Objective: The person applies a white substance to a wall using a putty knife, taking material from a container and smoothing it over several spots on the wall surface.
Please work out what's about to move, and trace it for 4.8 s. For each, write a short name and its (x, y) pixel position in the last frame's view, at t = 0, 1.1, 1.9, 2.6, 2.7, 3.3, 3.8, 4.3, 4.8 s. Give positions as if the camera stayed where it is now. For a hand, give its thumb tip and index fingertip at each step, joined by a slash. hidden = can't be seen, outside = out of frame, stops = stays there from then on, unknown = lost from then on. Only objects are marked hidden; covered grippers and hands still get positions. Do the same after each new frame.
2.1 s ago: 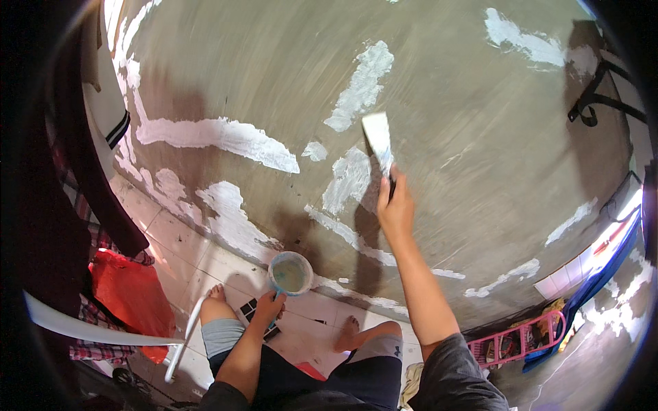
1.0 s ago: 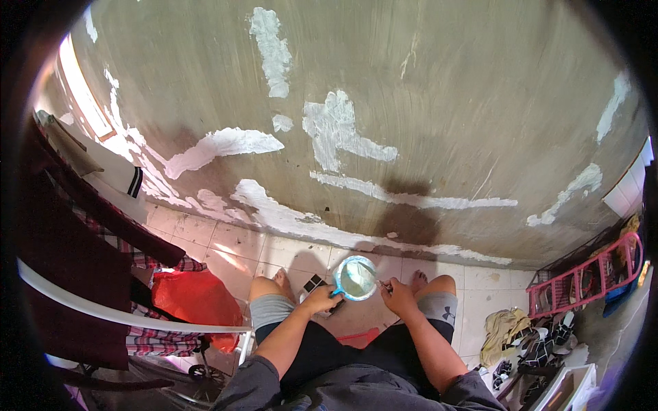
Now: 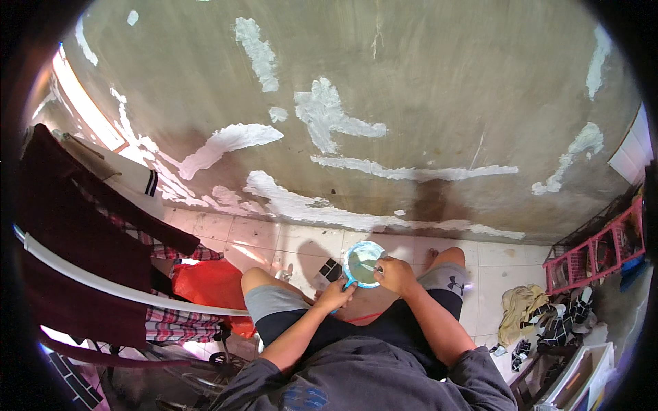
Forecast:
metal putty knife with black handle: (372, 268) (413, 218) (400, 119) (399, 111) (402, 116) (407, 130) (405, 110) (405, 113) (406, 122)
blue plastic scoop of white putty: (365, 265) (374, 243) (358, 245) (362, 247) stops
left hand: (357, 284)/(352, 290) (365, 265)/(361, 272) (352, 265)/(351, 272) (355, 267)/(352, 274) stops
right hand: (375, 272)/(379, 267) (426, 239)/(420, 235) (404, 139)/(415, 132) (404, 133)/(412, 129) (407, 136)/(414, 133) (409, 151)/(414, 149) (409, 129)/(412, 132) (410, 136)/(412, 139) (410, 147)/(414, 151)

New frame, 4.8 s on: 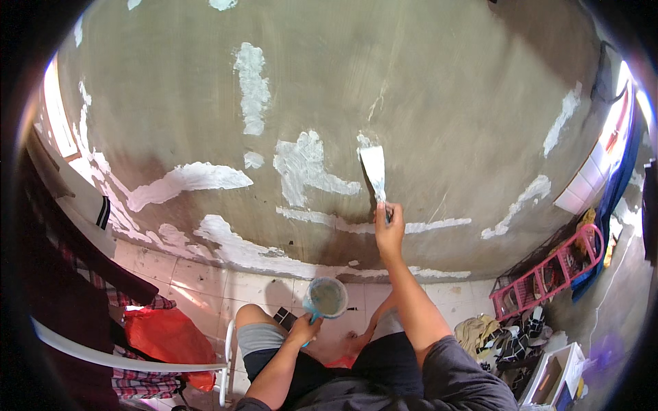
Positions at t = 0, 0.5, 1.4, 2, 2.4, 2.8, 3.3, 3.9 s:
metal putty knife with black handle: (377, 181) (378, 197) (361, 179) (366, 196) (378, 196) (371, 189) (369, 209) (368, 207)
blue plastic scoop of white putty: (326, 299) (330, 299) (328, 298) (328, 296) (332, 300) (313, 296) (250, 276) (258, 275)
left hand: (322, 318)/(317, 324) (324, 317)/(320, 322) (322, 318)/(317, 323) (323, 316)/(319, 322) (325, 319)/(321, 326) (309, 317)/(309, 323) (252, 302)/(256, 304) (260, 298)/(264, 302)
right hand: (380, 205)/(382, 208) (382, 217)/(383, 219) (364, 198)/(365, 206) (369, 217)/(368, 222) (384, 220)/(387, 213) (374, 207)/(378, 208) (369, 231)/(372, 230) (368, 232)/(372, 229)

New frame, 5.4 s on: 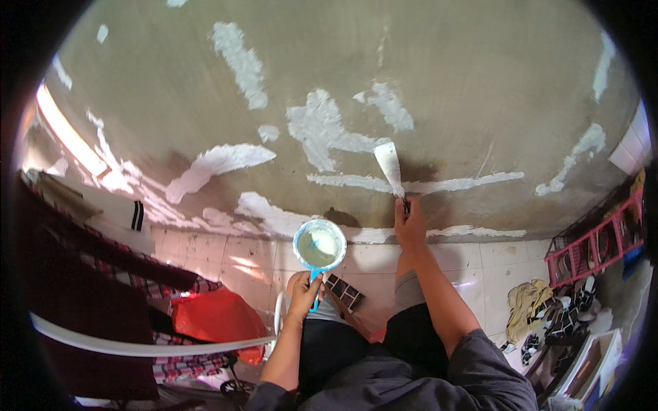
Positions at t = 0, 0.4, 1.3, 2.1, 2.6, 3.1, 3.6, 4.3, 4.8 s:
metal putty knife with black handle: (394, 177) (349, 255) (355, 250) (412, 179) (406, 159) (404, 154) (405, 153) (412, 166) (416, 158)
blue plastic scoop of white putty: (320, 246) (333, 250) (335, 251) (323, 247) stops
right hand: (397, 202)/(403, 200) (364, 264)/(368, 258) (369, 252)/(368, 256) (420, 211)/(423, 197) (407, 186)/(414, 176) (407, 176)/(407, 173) (407, 174)/(405, 171) (409, 186)/(408, 186) (413, 179)/(411, 182)

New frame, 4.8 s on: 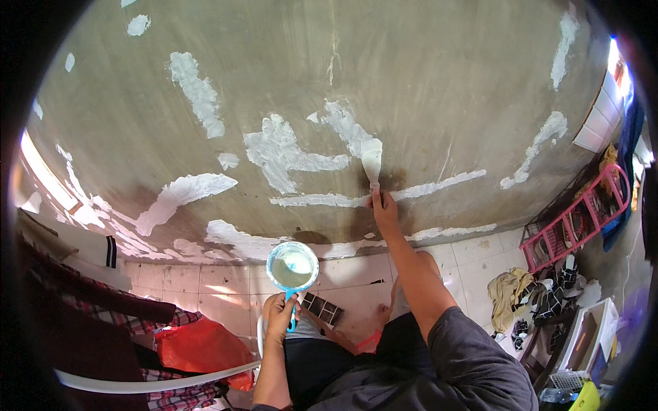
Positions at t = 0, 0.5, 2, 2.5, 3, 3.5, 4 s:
metal putty knife with black handle: (374, 171) (376, 170) (366, 176) (366, 170) (341, 218) (316, 274) (321, 274)
blue plastic scoop of white putty: (293, 267) (290, 269) (286, 270) (288, 271) (293, 270) (311, 273) (303, 273)
left hand: (295, 296)/(298, 300) (294, 296)/(296, 302) (291, 299)/(293, 304) (292, 298)/(293, 304) (297, 300)/(298, 304) (309, 305)/(308, 307) (304, 303)/(304, 307)
right hand: (374, 191)/(372, 195) (376, 187)/(371, 194) (366, 195)/(363, 205) (366, 190)/(362, 198) (352, 239)/(356, 243) (324, 282)/(328, 280) (334, 274)/(338, 282)

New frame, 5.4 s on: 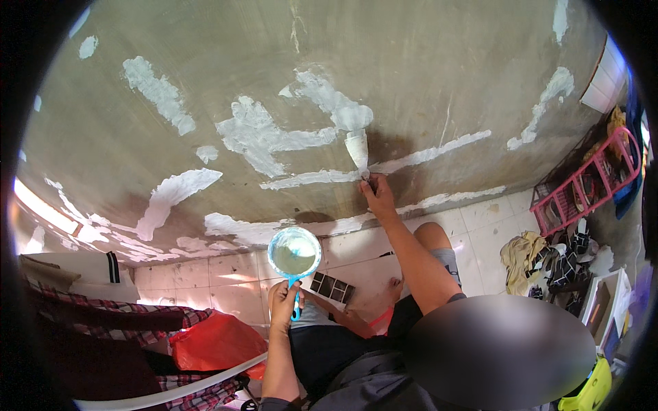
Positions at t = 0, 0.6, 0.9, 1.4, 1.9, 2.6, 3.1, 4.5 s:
metal putty knife with black handle: (361, 159) (375, 171) (367, 153) (371, 154) (371, 156) (362, 155) (363, 158) (348, 153)
blue plastic scoop of white putty: (294, 254) (302, 247) (297, 253) (294, 252) (294, 254) (297, 248) (291, 253) (270, 272)
left hand: (297, 281)/(299, 288) (302, 276)/(304, 282) (299, 282)/(302, 287) (298, 280)/(301, 287) (297, 282)/(301, 287) (300, 278)/(302, 283) (295, 281)/(299, 287) (278, 303)/(283, 306)
right hand: (365, 183)/(367, 178) (375, 187)/(377, 187) (367, 172)/(365, 173) (370, 169)/(370, 175) (371, 172)/(370, 182) (361, 172)/(367, 176) (362, 173)/(365, 178) (355, 172)/(358, 174)

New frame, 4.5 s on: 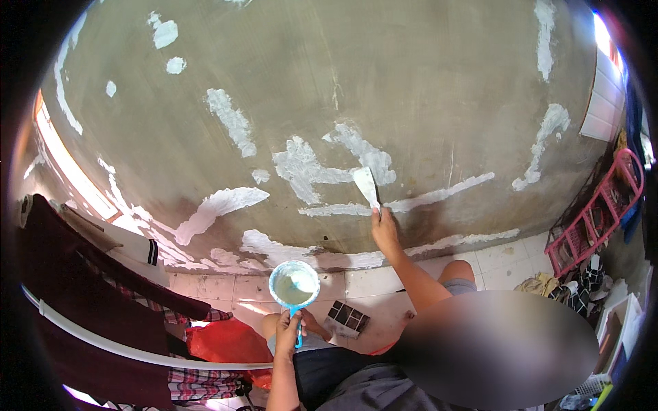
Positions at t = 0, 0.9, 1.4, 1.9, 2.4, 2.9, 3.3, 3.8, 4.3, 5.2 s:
metal putty knife with black handle: (370, 193) (384, 190) (384, 196) (388, 203) (388, 189) (390, 179) (386, 191) (385, 201) (377, 189) (364, 166)
blue plastic scoop of white putty: (294, 286) (308, 282) (313, 280) (315, 280) (318, 280) (323, 281) stops
left hand: (297, 313)/(301, 317) (313, 305)/(316, 310) (316, 298)/(319, 304) (319, 297)/(321, 302) (321, 300)/(324, 303) (325, 301)/(326, 304) stops
right hand: (375, 209)/(378, 212) (384, 205)/(389, 211) (383, 210)/(387, 214) (386, 217)/(389, 223) (386, 202)/(387, 214) (389, 193)/(393, 204) (385, 210)/(385, 221) (383, 220)/(385, 228) (377, 204)/(381, 212) (365, 186)/(372, 191)

